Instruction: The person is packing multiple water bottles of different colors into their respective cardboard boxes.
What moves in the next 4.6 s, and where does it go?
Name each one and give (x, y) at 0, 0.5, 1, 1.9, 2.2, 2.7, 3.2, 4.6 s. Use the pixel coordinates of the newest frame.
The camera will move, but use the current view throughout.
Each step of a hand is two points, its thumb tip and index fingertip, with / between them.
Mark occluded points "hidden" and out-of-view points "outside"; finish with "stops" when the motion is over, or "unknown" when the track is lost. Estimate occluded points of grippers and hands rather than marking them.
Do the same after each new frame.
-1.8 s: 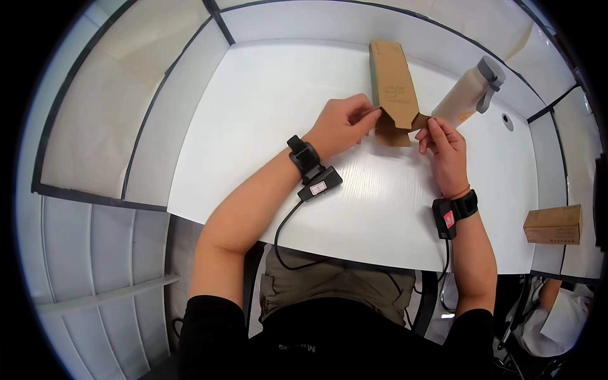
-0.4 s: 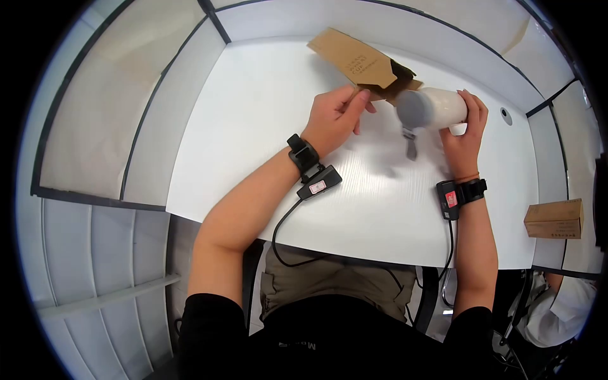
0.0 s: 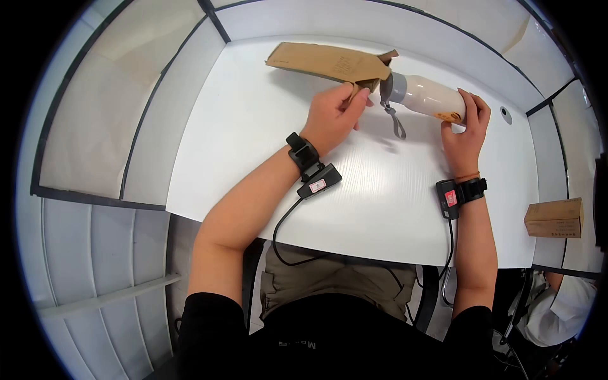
brown and green cardboard box: (331, 63) (328, 62) (330, 62) (331, 61) (331, 62) (326, 72) (319, 77) (331, 68)
beige water bottle with gray cap: (427, 97) (425, 97) (421, 97) (415, 99) (420, 96) (409, 102) (399, 110) (397, 111)
left hand: (365, 94)/(363, 107) (363, 91)/(360, 104) (362, 91)/(364, 104) (362, 91)/(363, 103) (361, 91)/(363, 102) (370, 106)/(360, 119) (365, 107)/(355, 118) (360, 95)/(350, 110)
right hand: (451, 120)/(458, 90) (450, 119)/(458, 89) (449, 120)/(453, 90) (446, 123)/(449, 90) (449, 122)/(453, 88) (437, 123)/(441, 90) (417, 129)/(424, 103) (409, 140)/(418, 105)

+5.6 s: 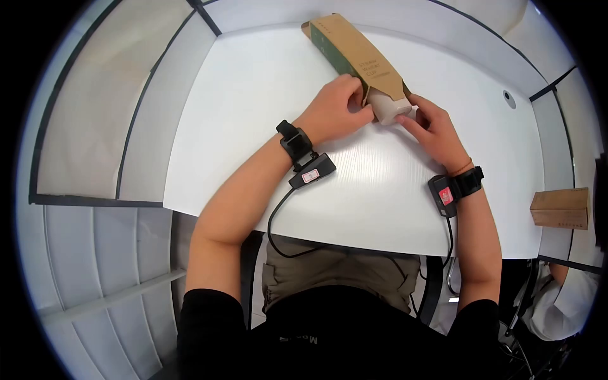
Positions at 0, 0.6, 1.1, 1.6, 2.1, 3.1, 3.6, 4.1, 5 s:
brown and green cardboard box: (354, 55) (356, 55) (352, 56) (356, 56) (367, 65) (388, 67) stops
left hand: (373, 109)/(354, 102) (375, 108)/(356, 97) (363, 98)/(349, 103) (369, 95)/(367, 100) (376, 111)/(361, 113) (352, 115)/(359, 93) (365, 135)/(364, 83) (369, 122)/(360, 79) (377, 101)/(364, 103)
right hand: (398, 121)/(403, 100) (399, 115)/(401, 98) (400, 115)/(400, 100) (400, 121)/(404, 94) (416, 102)/(412, 105) (407, 123)/(407, 111) (407, 124)/(408, 92) (405, 133)/(406, 86) (397, 117)/(406, 101)

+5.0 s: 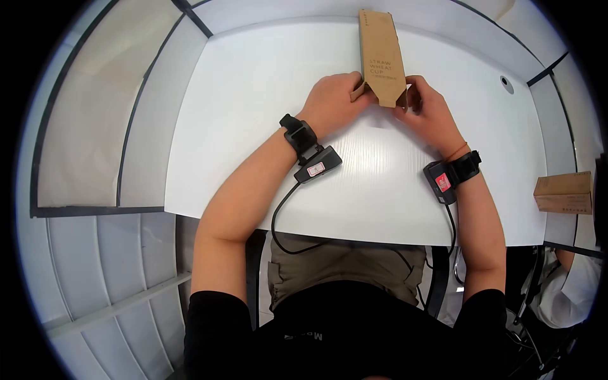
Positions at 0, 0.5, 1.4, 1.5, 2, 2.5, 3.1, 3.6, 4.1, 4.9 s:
left hand: (372, 91)/(359, 94) (373, 95)/(363, 94) (372, 98)/(350, 99) (373, 100)/(351, 99) (369, 105)/(362, 110) (367, 96)/(354, 102) (361, 96)/(358, 98) (378, 95)/(357, 105) (380, 95)/(352, 103) (378, 92)/(355, 99)
right hand: (395, 106)/(403, 89) (397, 98)/(401, 97) (395, 101)/(408, 106) (396, 105)/(410, 110) (401, 103)/(415, 113) (400, 99)/(402, 108) (399, 106)/(402, 111) (402, 102)/(403, 102) (399, 109)/(408, 110) (400, 106)/(408, 109)

